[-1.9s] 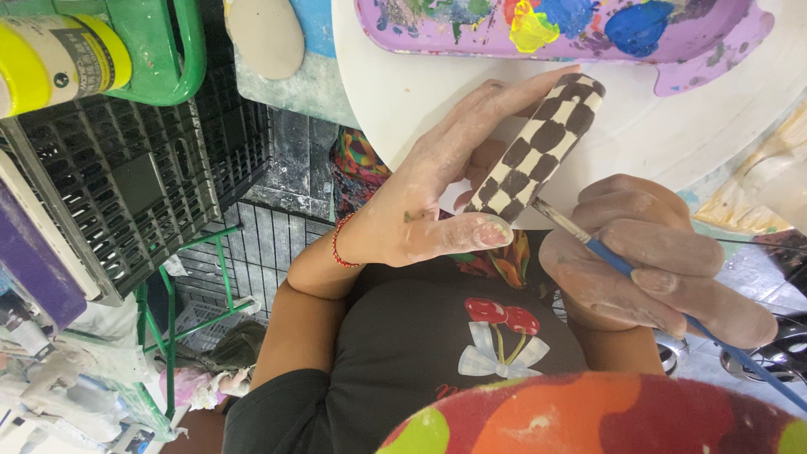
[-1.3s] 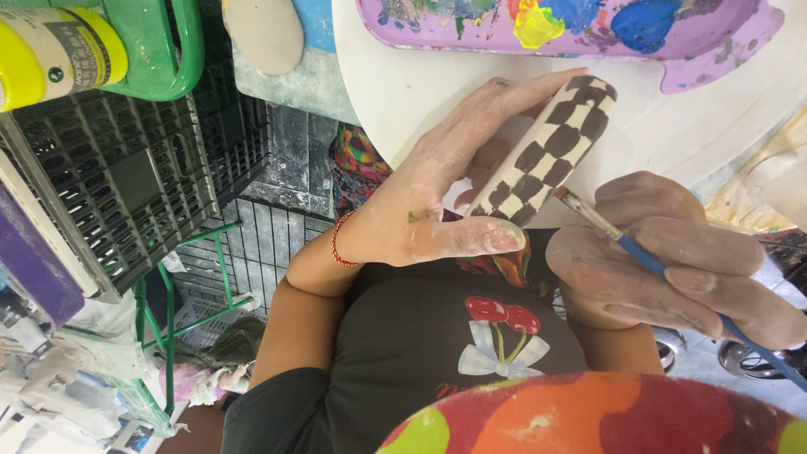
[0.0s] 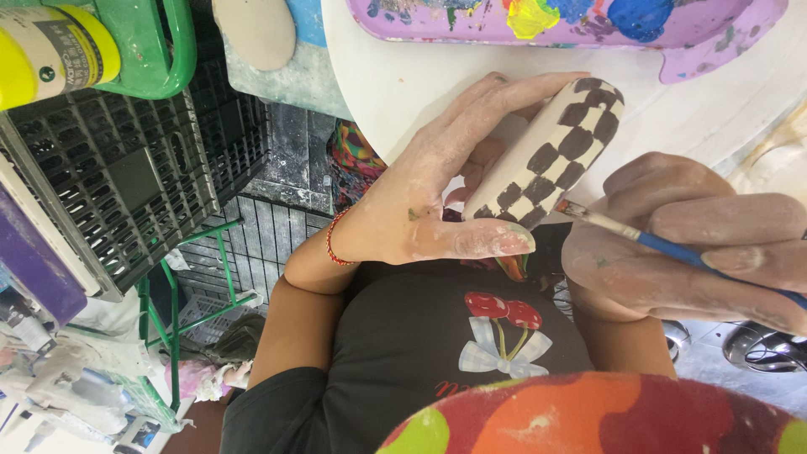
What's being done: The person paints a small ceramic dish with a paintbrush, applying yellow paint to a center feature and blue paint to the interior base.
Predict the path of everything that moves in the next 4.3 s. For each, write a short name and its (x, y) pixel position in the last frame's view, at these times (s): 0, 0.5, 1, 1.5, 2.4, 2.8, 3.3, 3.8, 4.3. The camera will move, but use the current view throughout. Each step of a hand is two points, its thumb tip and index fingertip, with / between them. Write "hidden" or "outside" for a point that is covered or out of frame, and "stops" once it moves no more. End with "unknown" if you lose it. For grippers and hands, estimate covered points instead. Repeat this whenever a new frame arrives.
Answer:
right hand: (706, 248)/(799, 308) (705, 251)/(759, 289) (707, 252)/(768, 296) (711, 244)/(768, 233) (686, 198)/(707, 177) (696, 197)/(733, 193) (703, 211)/(733, 204) (708, 234)/(755, 250) (694, 281)/(704, 225)

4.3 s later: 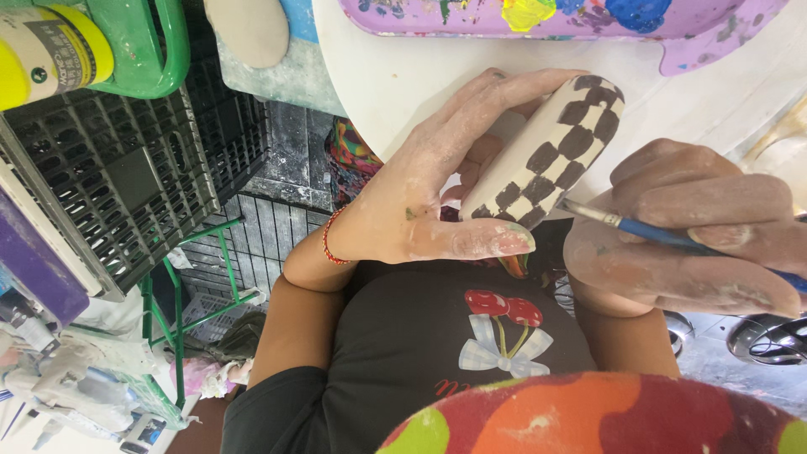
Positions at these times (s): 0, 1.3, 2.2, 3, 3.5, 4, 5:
checkered ceramic dish with blue interior: (545, 153) (528, 197) (504, 188) (501, 194) (541, 176) (527, 172) (534, 168)
blue-handled paintbrush: (687, 242) (735, 216) (670, 271) (664, 278) (717, 243) (692, 248) (667, 223)
left hand: (505, 248)/(534, 95) (517, 290)/(546, 116) (529, 240)/(463, 214) (452, 214)/(461, 151) (558, 228)/(533, 142) (507, 237)/(528, 143) (520, 226)/(514, 124)
right hand: (697, 277)/(707, 221) outside/(745, 196) (673, 270)/(705, 254) (598, 230)/(612, 232) (702, 245)/(765, 222) (736, 259)/(686, 223) (679, 214)/(684, 196)

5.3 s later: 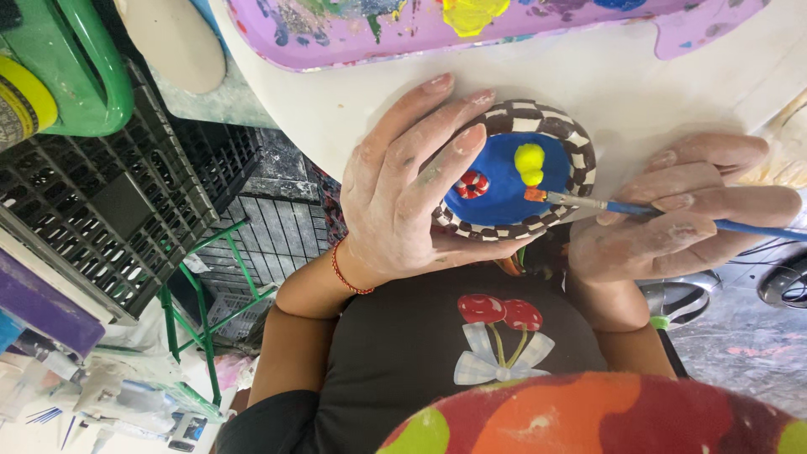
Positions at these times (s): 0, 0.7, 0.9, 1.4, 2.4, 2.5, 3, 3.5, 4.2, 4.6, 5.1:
blue-handled paintbrush: (671, 216) (670, 213) (671, 213) (670, 214) (663, 215) (663, 214) (661, 213) (660, 218) (656, 213) (661, 219) (675, 243)
left hand: (504, 230)/(479, 130) (528, 226)/(480, 129) (535, 227)/(483, 132) (522, 224)/(482, 131) (511, 229)/(479, 132) (512, 228)/(479, 132) (504, 226)/(479, 130) (504, 227)/(481, 131) (506, 230)/(481, 135) (500, 229)/(479, 135) (518, 239)/(475, 141)
right hand: (714, 223)/(687, 189) (721, 214)/(721, 158) (728, 219)/(717, 166) (711, 222)/(741, 189) (714, 226)/(763, 180) (715, 225)/(758, 179) (703, 223)/(733, 171) (696, 220)/(717, 177) (697, 218)/(713, 179) (720, 225)/(779, 196) (721, 263)/(725, 228)

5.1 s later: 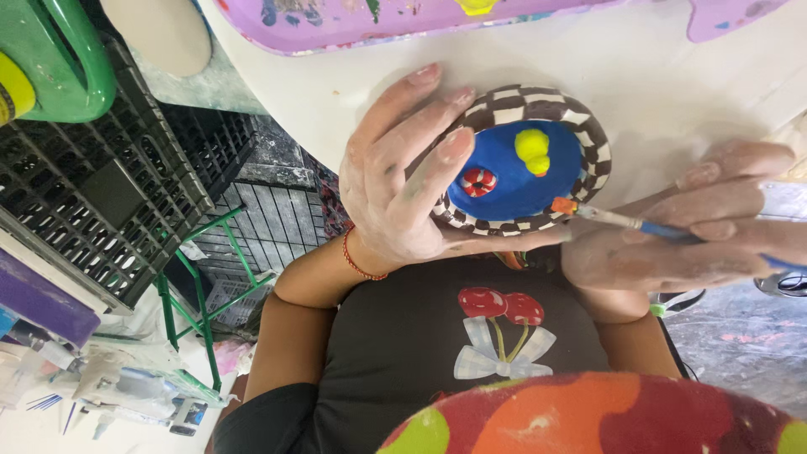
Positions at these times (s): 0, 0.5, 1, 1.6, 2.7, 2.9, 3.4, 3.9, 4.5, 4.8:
blue-handled paintbrush: (687, 237) (664, 294) (680, 243) (671, 238) (678, 238) (677, 244) (669, 279) stops
left hand: (522, 233)/(480, 130) (525, 235)/(435, 172) (498, 230)/(460, 146) (498, 234)/(456, 156) (502, 237)/(462, 164) (494, 238)/(457, 161) (499, 233)/(451, 176) (505, 230)/(452, 173) (496, 238)/(462, 162) (493, 237)/(458, 167)
right hand: (736, 258)/(741, 222) (682, 316)/(707, 284) (719, 242)/(765, 192) (693, 246)/(774, 233) (716, 262)/(735, 200) (710, 280)/(739, 216) (681, 295)/(724, 247) (685, 298)/(679, 246) (675, 280)/(705, 255) (698, 295)/(736, 246)

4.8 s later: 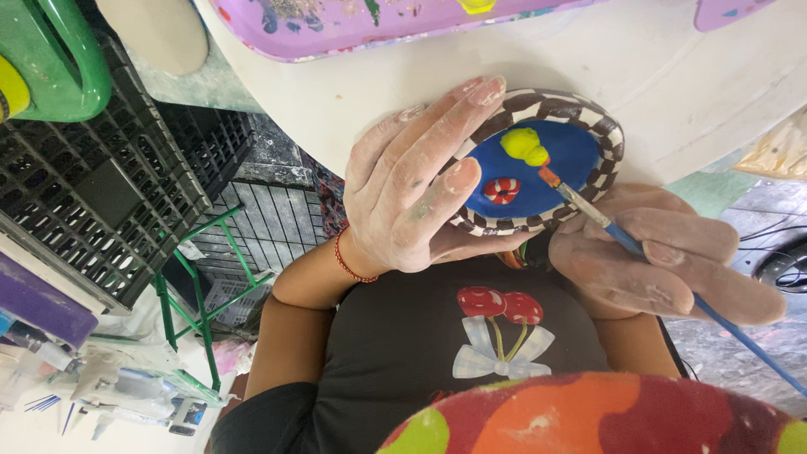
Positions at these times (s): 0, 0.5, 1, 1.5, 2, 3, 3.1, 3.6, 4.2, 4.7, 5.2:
checkered ceramic dish with blue interior: (532, 163) (535, 162) (537, 161) (537, 162) (539, 161) (536, 163) (537, 162) (509, 205) (509, 212) (512, 210) (508, 205)
blue-handled paintbrush: (671, 280) (670, 277) (673, 277) (674, 276) (674, 275) (673, 265) (676, 254) (694, 214) (682, 216) (686, 209) (688, 216)
left hand: (495, 235)/(461, 164) (510, 234)/(471, 159) (508, 233)/(476, 159) (504, 235)/(480, 161) (501, 235)/(485, 158) (506, 232)/(482, 158) (501, 234)/(482, 159) (498, 267)/(467, 192) (506, 291)/(466, 194) (504, 288)/(466, 199) (502, 289)/(471, 178)
right hand: (702, 294)/(741, 245) (687, 295)/(749, 253) (698, 290)/(752, 250) (673, 283)/(694, 244) (704, 293)/(741, 240) (703, 262)/(751, 258) (713, 262)/(748, 238) (758, 246)/(735, 191) (716, 250)/(717, 188) (732, 234)/(724, 184) (768, 235)/(718, 183)

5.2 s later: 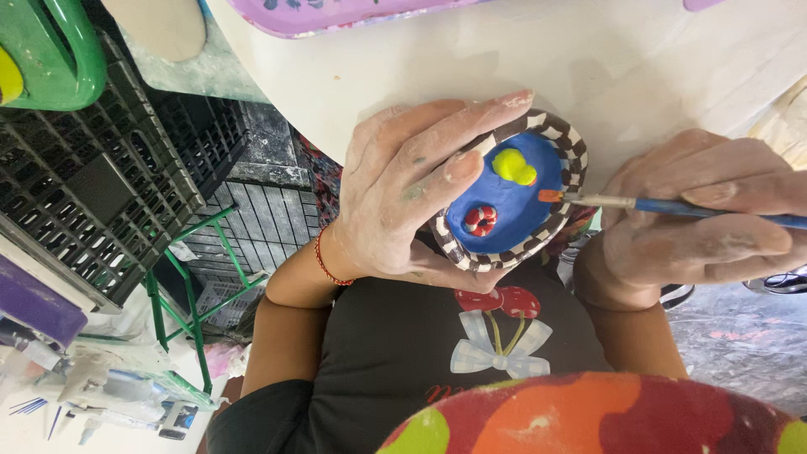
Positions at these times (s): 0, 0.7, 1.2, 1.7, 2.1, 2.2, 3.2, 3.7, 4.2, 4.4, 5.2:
checkered ceramic dish with blue interior: (508, 190) (513, 188) (513, 186) (512, 188) (511, 188) (511, 188) (518, 172) (518, 172) (499, 219) (508, 227) (508, 220)
blue-handled paintbrush: (681, 208) (686, 205) (675, 218) (686, 202) (672, 216) (678, 204) (663, 290) (670, 290) (695, 246) (689, 236) (683, 245)
left hand: (501, 279)/(475, 155) (500, 274)/(477, 148) (500, 263)/(481, 145) (499, 263)/(483, 145) (498, 258)/(484, 143) (500, 257)/(484, 143) (499, 243)/(496, 166) (499, 245)/(496, 168) (507, 308)/(429, 69) (505, 317)/(447, 56) (520, 298)/(439, 49)
right hand: (758, 224)/(709, 176) (752, 245)/(731, 192) (753, 247)/(721, 181) (764, 236)/(709, 180) (762, 231)/(726, 177) (755, 230)/(723, 178) (619, 270)/(726, 273) (593, 275)/(684, 261) (774, 286)/(692, 220) (788, 286)/(667, 221) (747, 281)/(689, 215)

